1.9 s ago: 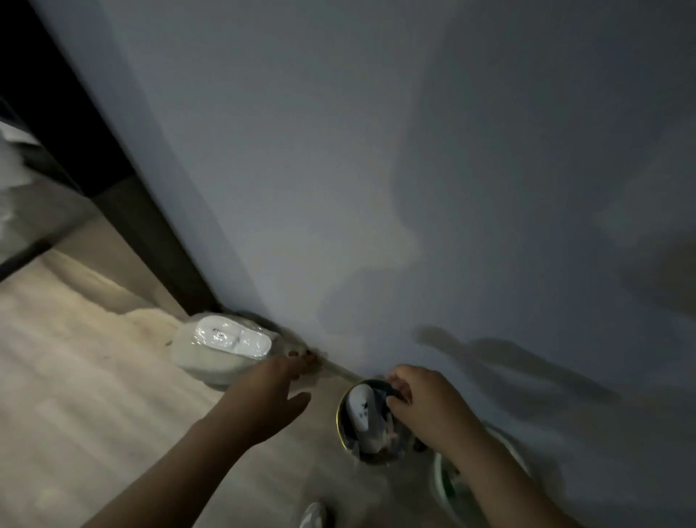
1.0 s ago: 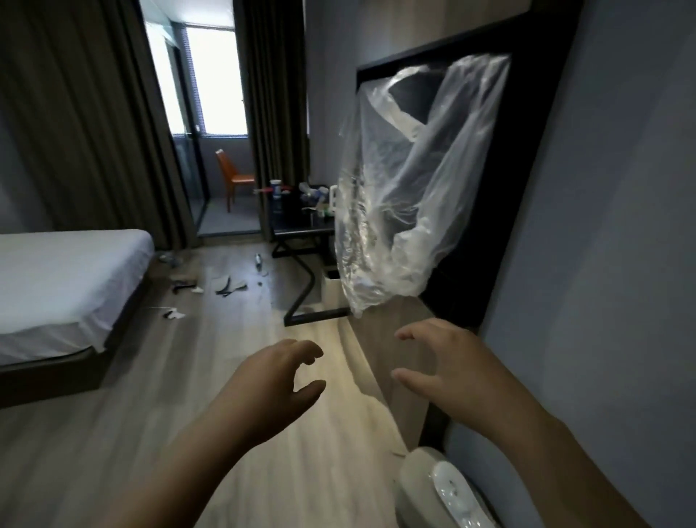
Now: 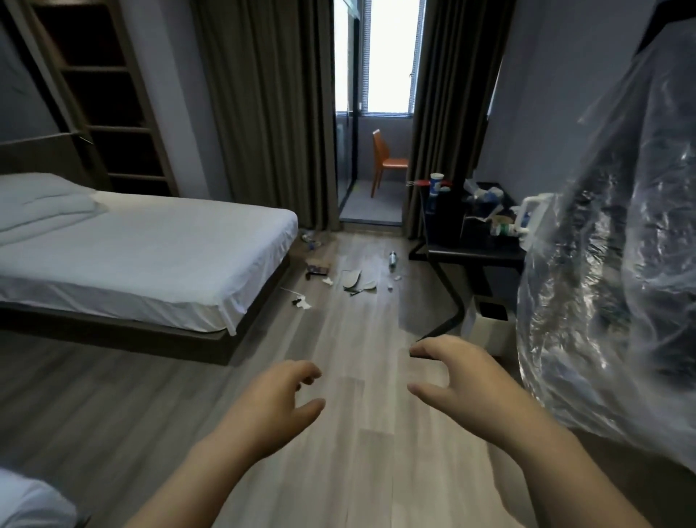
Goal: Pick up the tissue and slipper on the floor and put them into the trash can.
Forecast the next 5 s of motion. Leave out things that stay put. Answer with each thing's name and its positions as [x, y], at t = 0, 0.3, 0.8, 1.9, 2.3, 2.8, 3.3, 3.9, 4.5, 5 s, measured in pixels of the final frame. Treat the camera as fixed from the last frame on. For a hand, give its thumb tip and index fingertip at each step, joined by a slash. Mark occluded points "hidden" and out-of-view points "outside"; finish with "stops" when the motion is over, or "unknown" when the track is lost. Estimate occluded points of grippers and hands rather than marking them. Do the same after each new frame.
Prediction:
small crumpled white tissue: [327, 281] [327, 281] [327, 281] [327, 281] [327, 281] [327, 281] [327, 281] [327, 281] [313, 294] [312, 297]
left hand: [328, 397]/[328, 369] [318, 318]/[318, 303] [314, 246]/[314, 241] [306, 198]/[305, 197] [303, 191]/[304, 192] [312, 207]/[309, 207] [307, 252]/[304, 253] [303, 294]/[299, 293] [306, 301]/[298, 298] [312, 292]/[301, 294]
right hand: [406, 380]/[404, 344] [376, 308]/[376, 288] [349, 245]/[352, 236] [333, 192]/[333, 190] [328, 192]/[329, 192] [341, 201]/[341, 202] [332, 246]/[332, 247] [324, 286]/[323, 278] [317, 294]/[313, 294] [320, 292]/[317, 291]

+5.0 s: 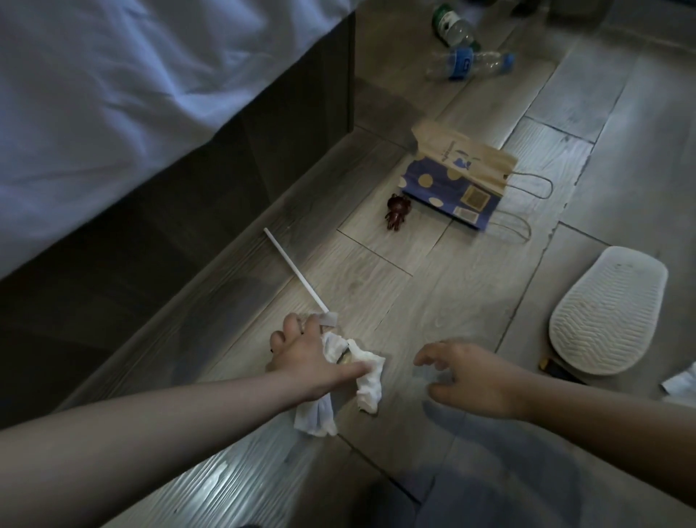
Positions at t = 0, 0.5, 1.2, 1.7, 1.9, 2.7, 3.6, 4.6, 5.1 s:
large crumpled white tissue: [318, 405] [317, 418] [308, 416] [298, 415] [275, 395] [264, 348] [281, 334] [283, 433] [334, 402]
small crumpled white tissue: [368, 378] [348, 384] [360, 382] [338, 375] [323, 355] [318, 306] [322, 324] [297, 420] [358, 391]
white plastic straw: [296, 270] [296, 270] [296, 270] [296, 270] [296, 270] [252, 267] hidden hidden [309, 491]
left hand: [372, 364]/[325, 317] [354, 383]/[330, 316] [358, 388]/[354, 312] [336, 385]/[351, 332] [320, 370]/[341, 322] [318, 318]/[318, 299] [338, 312]/[332, 313] [310, 402]/[298, 396] [397, 360]/[369, 376]
right hand: [421, 381]/[406, 350] [443, 387]/[430, 360] [443, 387]/[433, 365] [443, 388]/[431, 365] [444, 389]/[431, 366] [441, 383]/[432, 363] [464, 386]/[453, 359] [462, 405]/[451, 376] [488, 384]/[477, 355]

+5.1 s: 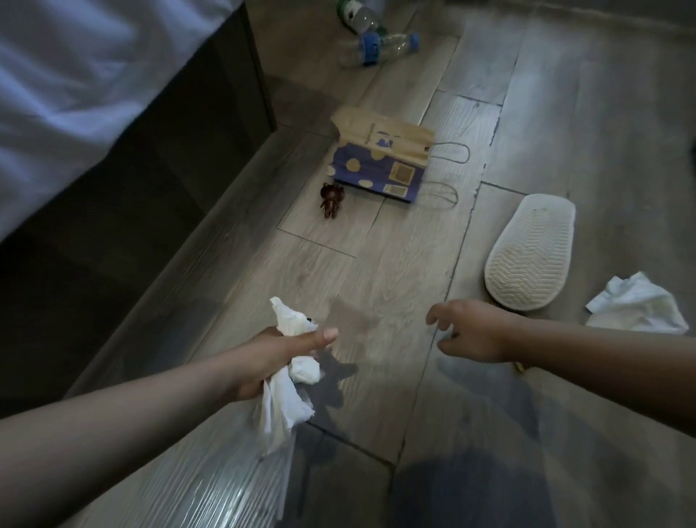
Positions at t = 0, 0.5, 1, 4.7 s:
large crumpled white tissue: [286, 386] [406, 354] [411, 363] [391, 265]
small crumpled white tissue: [306, 370] [425, 335] [428, 344] [409, 241]
white disposable slipper: [531, 253] [531, 253] [531, 253] [554, 202]
black plastic sachet wrappers: [520, 367] [520, 367] [527, 339] [582, 203]
white plastic straw: [285, 479] [395, 417] hidden hidden
left hand: [339, 334]/[320, 356] [459, 281]/[429, 316] [458, 292]/[430, 316] [439, 172]/[412, 208]
right hand: [434, 339]/[423, 315] [563, 342]/[563, 337] [546, 352]/[539, 321] [527, 231]/[588, 181]

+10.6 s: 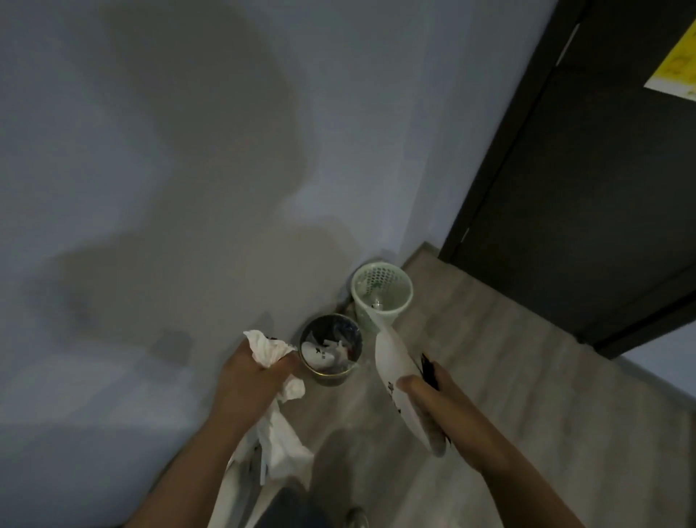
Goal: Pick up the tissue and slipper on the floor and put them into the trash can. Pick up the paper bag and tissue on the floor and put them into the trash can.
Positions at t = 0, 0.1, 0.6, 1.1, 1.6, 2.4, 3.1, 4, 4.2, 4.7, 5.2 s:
large crumpled white tissue: [280, 419] [282, 388] [294, 327] [312, 339] [314, 344] [330, 328] [331, 302] hidden hidden hidden hidden
small crumpled white tissue: [293, 388] [293, 360] hidden hidden hidden hidden hidden hidden hidden hidden hidden
white disposable slipper: [401, 378] [394, 355] [356, 309] [349, 318] [338, 318] [338, 318] [338, 318] hidden hidden hidden hidden
black plastic sachet wrappers: [428, 372] [417, 348] [371, 299] [359, 309] hidden hidden hidden hidden hidden hidden hidden
left hand: [292, 354]/[279, 362] [293, 332]/[281, 338] [310, 290]/[296, 292] [318, 316]/[312, 313] [319, 321]/[313, 320] [326, 326]/[318, 324] [327, 301]/[323, 298] [353, 40]/[341, 18] outside unknown
right hand: [398, 378]/[412, 347] [389, 351]/[404, 329] [351, 298]/[360, 304] [342, 301]/[348, 320] [343, 321]/[349, 327] [356, 335]/[359, 338] [355, 303]/[358, 299] [390, 30]/[373, 6] outside unknown

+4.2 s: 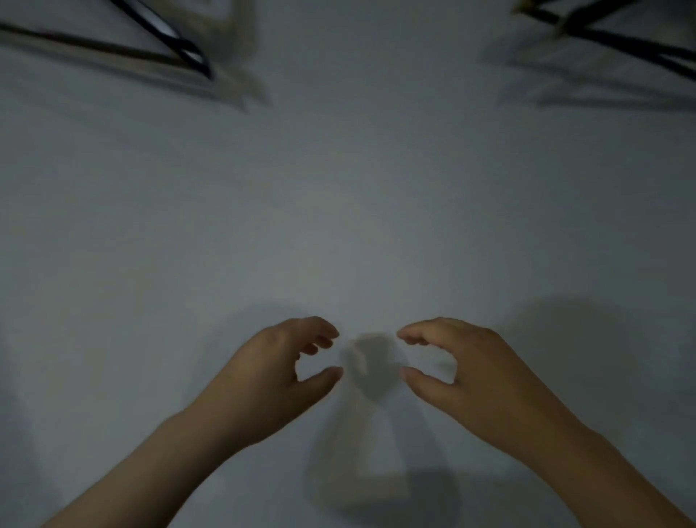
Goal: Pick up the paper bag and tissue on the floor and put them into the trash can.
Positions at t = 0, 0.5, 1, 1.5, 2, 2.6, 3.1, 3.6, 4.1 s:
left hand: [345, 368]/[344, 333] outside unknown
right hand: [399, 370]/[392, 338] outside unknown

